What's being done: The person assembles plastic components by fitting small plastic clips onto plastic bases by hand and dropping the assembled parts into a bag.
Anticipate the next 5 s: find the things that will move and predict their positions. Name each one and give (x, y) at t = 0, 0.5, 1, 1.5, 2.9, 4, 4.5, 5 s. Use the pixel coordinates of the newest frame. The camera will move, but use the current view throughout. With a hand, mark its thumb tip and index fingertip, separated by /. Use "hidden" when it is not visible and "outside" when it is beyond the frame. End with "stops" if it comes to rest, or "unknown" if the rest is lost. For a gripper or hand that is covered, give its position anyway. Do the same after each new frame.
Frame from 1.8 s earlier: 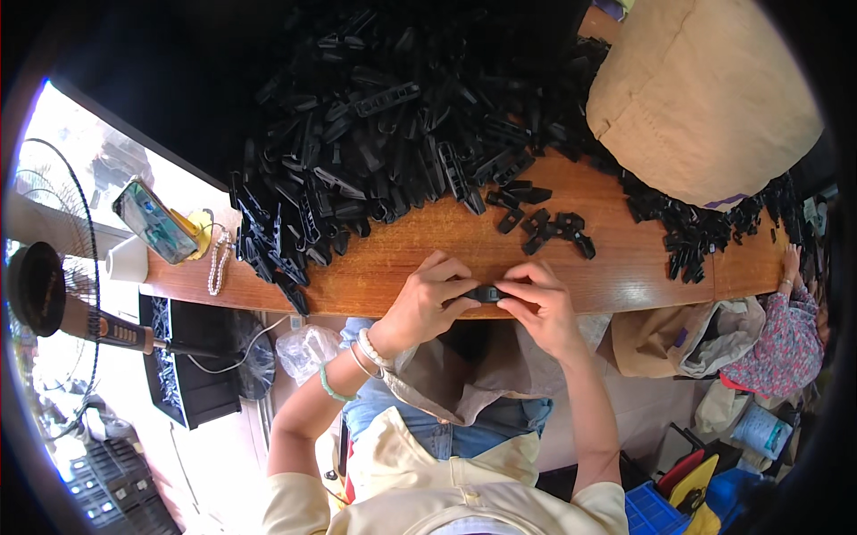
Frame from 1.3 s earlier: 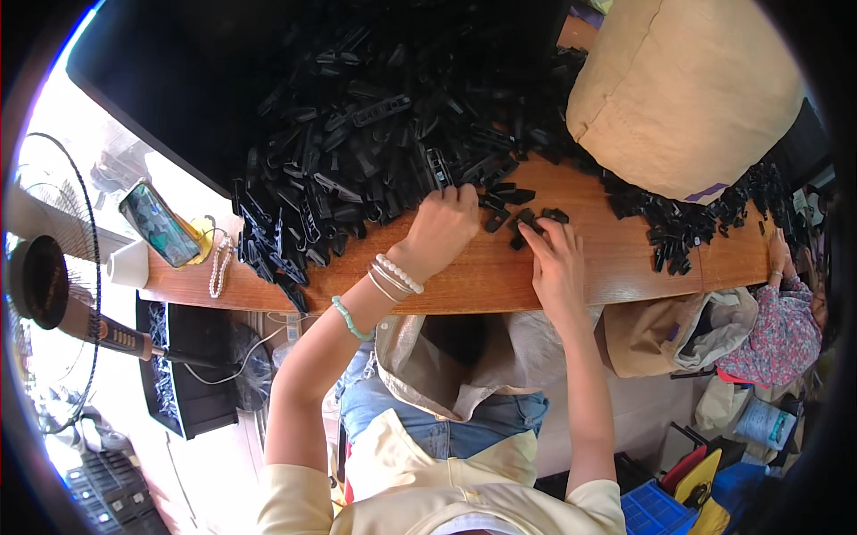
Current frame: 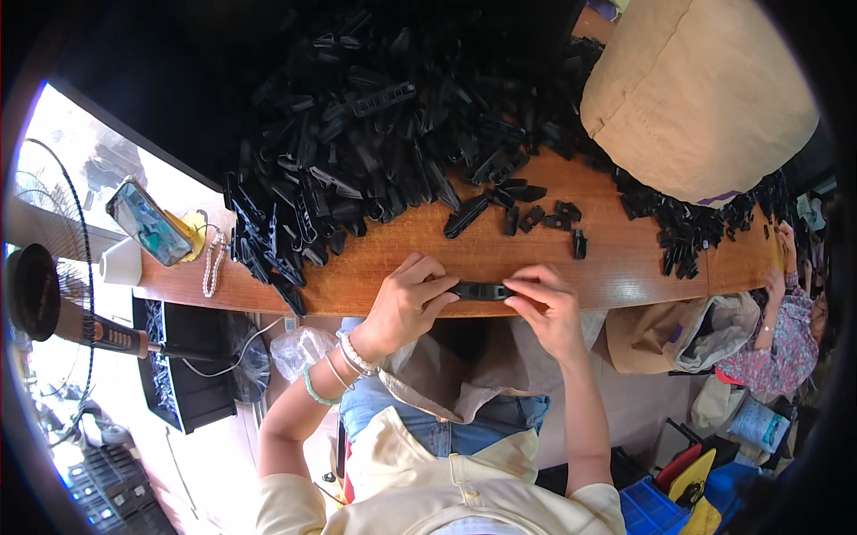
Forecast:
long black plastic base: (466, 215) (472, 205) (444, 268) (470, 261) hidden hidden hidden hidden
small black plastic clip: (578, 245) (580, 241) (536, 258) (537, 264) hidden hidden hidden hidden
small black plastic clip: (532, 218) (532, 218) (532, 218) (532, 218) hidden (489, 277) (471, 272) hidden
left hand: (451, 301)/(455, 283) (466, 219)/(459, 204) (453, 299)/(451, 286) (477, 305)/(493, 281) (442, 228)/(453, 211) (445, 288)/(448, 272) (451, 280)/(451, 262) (479, 288)/(484, 252)
right hand: (501, 303)/(502, 285) (570, 242)/(584, 232) (530, 262)/(532, 244) (540, 273)/(546, 247) (497, 225)/(507, 215) (493, 287)/(489, 264) (476, 280)/(474, 260) (516, 190)/(513, 180)

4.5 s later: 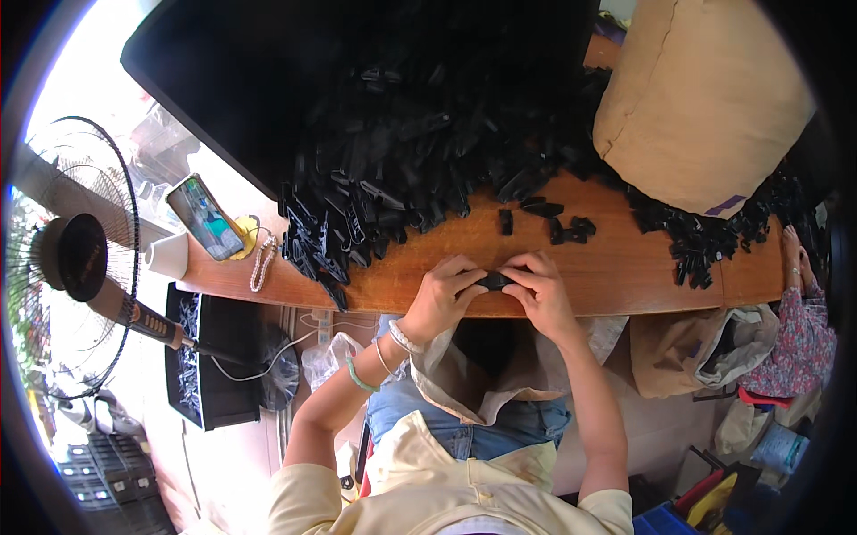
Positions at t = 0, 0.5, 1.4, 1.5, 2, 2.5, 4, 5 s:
left hand: (482, 288)/(482, 271) (507, 298)/(512, 264) (526, 281)/(538, 236) (526, 285)/(539, 240) (528, 286)/(524, 238) (520, 273)/(520, 230) (621, 328)/(637, 291) (602, 311)/(608, 275)
right hand: (504, 290)/(503, 271) (540, 206)/(537, 198) (501, 142)/(502, 137) (502, 149)/(504, 144) (547, 163)/(551, 151) (618, 224)/(620, 212) (658, 236)/(658, 228) (629, 228)/(640, 217)

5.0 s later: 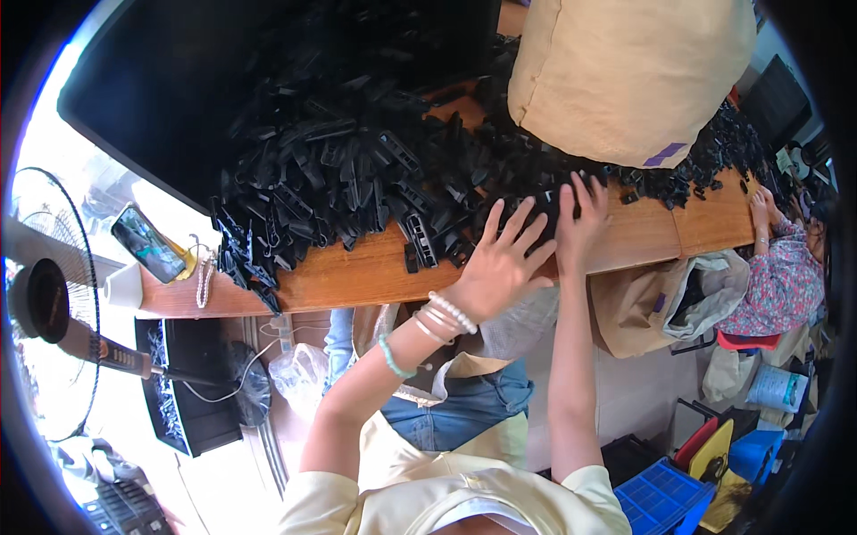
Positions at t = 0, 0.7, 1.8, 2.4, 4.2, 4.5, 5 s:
long black plastic base: hidden (405, 239) (353, 290) (396, 296) hidden hidden hidden
small black plastic clip: hidden hidden (431, 272) (420, 294) hidden hidden hidden
long black plastic base: hidden hidden hidden hidden (414, 287) (414, 288) (419, 314)
small black plastic clip: hidden hidden (405, 260) (405, 260) (433, 295) (431, 294) hidden
left hand: (538, 276)/(538, 239) (401, 228)/(389, 232) (357, 306)/(343, 284) (380, 310)/(380, 288) (396, 293)/(394, 271) (397, 297)/(396, 273) (371, 272)/(366, 252)
right hand: (558, 188)/(569, 174) (472, 264)/(465, 253) (433, 284)/(432, 258) (425, 305)/(419, 283) (436, 312)/(439, 288) (435, 311)/(437, 286) (444, 282)/(443, 264)

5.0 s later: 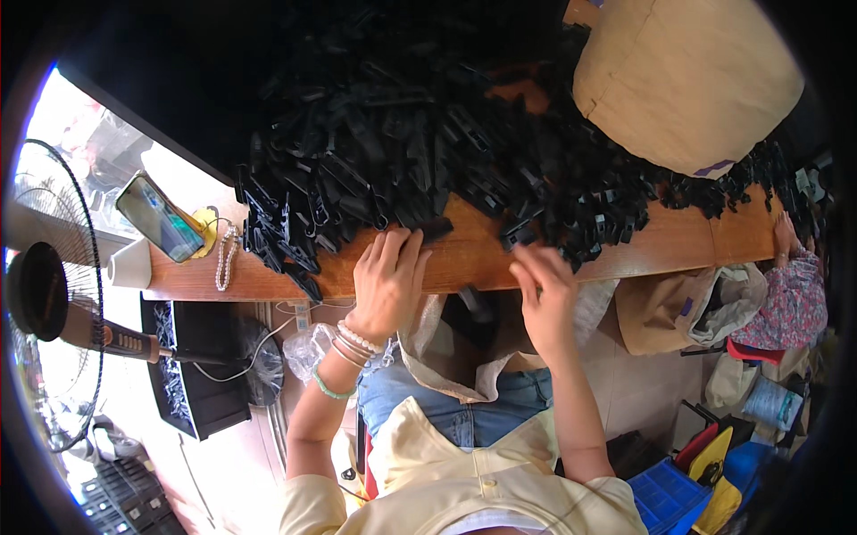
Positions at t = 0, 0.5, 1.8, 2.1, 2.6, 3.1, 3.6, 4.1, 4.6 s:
long black plastic base: (428, 231) (457, 250) (477, 308) hidden hidden hidden hidden hidden hidden
long black plastic base: hidden hidden (518, 219) (516, 217) (474, 262) (490, 271) (485, 279) hidden hidden
small black plastic clip: hidden hidden (526, 246) (519, 255) (508, 270) (516, 281) (500, 279) hidden hidden
long black plastic base: hidden hidden hidden hidden (475, 198) (475, 198) (475, 198) (483, 239) (482, 273)
small black plastic clip: hidden hidden hidden hidden hidden hidden hidden (545, 255) (513, 271)
left hand: (426, 256)/(424, 235) (450, 268)/(443, 260) (467, 293)/(457, 272) (501, 234)/(496, 225) (453, 299)/(474, 270) (466, 273)/(470, 256) (481, 294)/(480, 269) (487, 281)/(492, 264) (463, 282)/(463, 261)
right hand: (504, 272)/(505, 253) (520, 256)/(521, 232) (510, 287)/(510, 268) (520, 267)/(517, 257) (502, 282)/(512, 257) (516, 294)/(525, 275) (504, 293)/(508, 273) (536, 250)/(547, 239) (513, 277)/(514, 258)

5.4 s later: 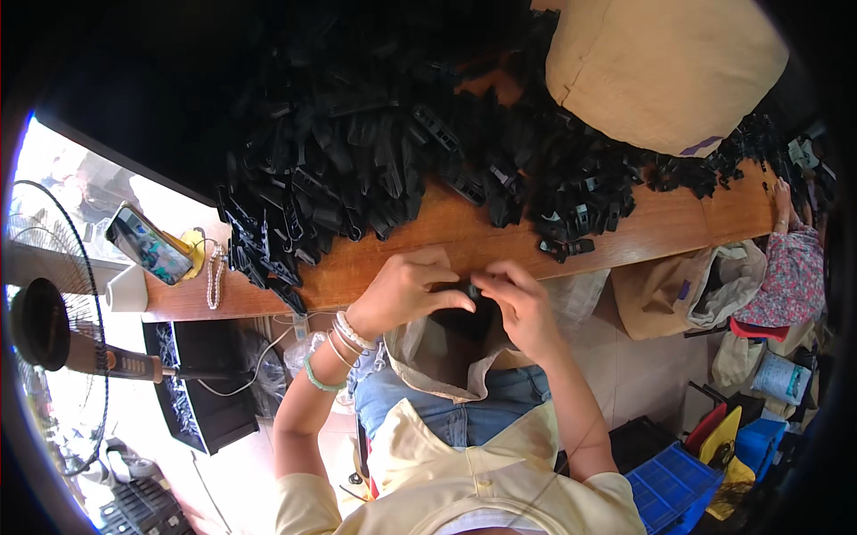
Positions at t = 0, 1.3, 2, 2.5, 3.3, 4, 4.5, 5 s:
long black plastic base: hidden (432, 269) (447, 280) hidden hidden hidden hidden hidden
small black plastic clip: hidden (482, 247) (463, 279) hidden hidden hidden hidden hidden
long black plastic base: hidden hidden hidden hidden (475, 228) (453, 253) (453, 269) (462, 325)
small black plastic clip: hidden hidden hidden hidden (513, 237) (495, 266) (480, 267) hidden
left hand: (453, 286)/(455, 270) (419, 279)/(417, 258) (439, 293)/(438, 272) (492, 225)/(498, 196) (469, 258)/(470, 231) (430, 286)/(443, 259) (428, 279)/(431, 260) (448, 281)/(454, 255)
right hand: (480, 298)/(472, 282) (478, 265)/(480, 236) (472, 286)/(466, 266) (551, 235)/(552, 222) (503, 226)/(515, 217) (494, 279)/(502, 256) (485, 275)/(481, 254) (486, 309)/(481, 291)

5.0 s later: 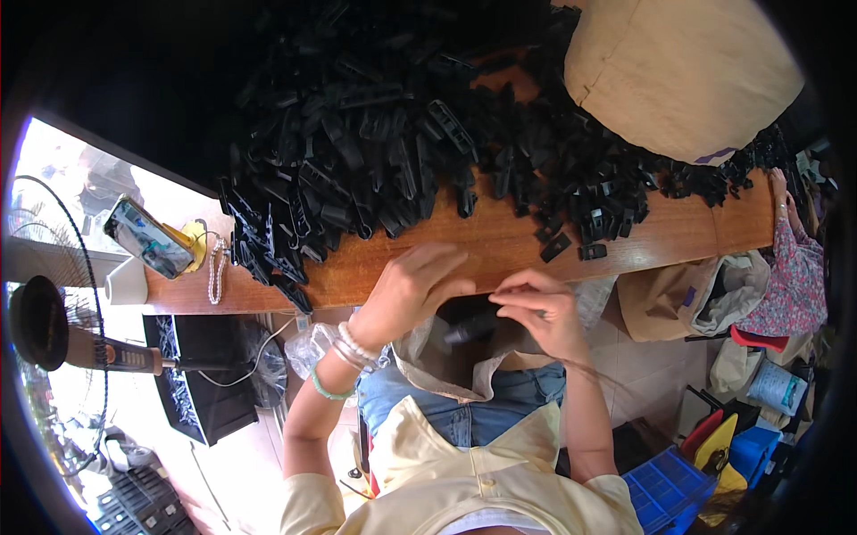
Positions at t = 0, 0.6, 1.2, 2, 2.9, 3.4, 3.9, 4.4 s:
long black plastic base: (465, 197) (470, 248) (474, 264) hidden hidden hidden hidden hidden
small black plastic clip: (554, 247) (550, 256) (502, 265) hidden hidden hidden hidden hidden
long black plastic base: hidden (460, 182) (460, 182) (479, 229) (477, 276) hidden hidden hidden
small black plastic clip: hidden (546, 234) (546, 234) (558, 244) (493, 277) hidden hidden hidden
long black plastic base: hidden hidden hidden (501, 174) (501, 174) (501, 173) (470, 219) (467, 266)
small black plastic clip: (592, 251) (592, 251) (592, 251) (592, 251) (592, 251) (599, 248) (577, 243) (560, 244)
left hand: (457, 283)/(465, 256) (484, 273)/(490, 263) (459, 274)/(459, 254) (482, 266)/(488, 250) (463, 288)/(466, 267) (505, 200)/(501, 173) (454, 246)/(457, 234) (449, 263)/(475, 239)
right hand: (495, 313)/(491, 294) (539, 258)/(555, 235) (499, 273)/(499, 254) (549, 255)/(557, 244) (505, 289)/(503, 266) (578, 276)/(579, 260) (567, 236)/(576, 230) (552, 247)/(558, 238)

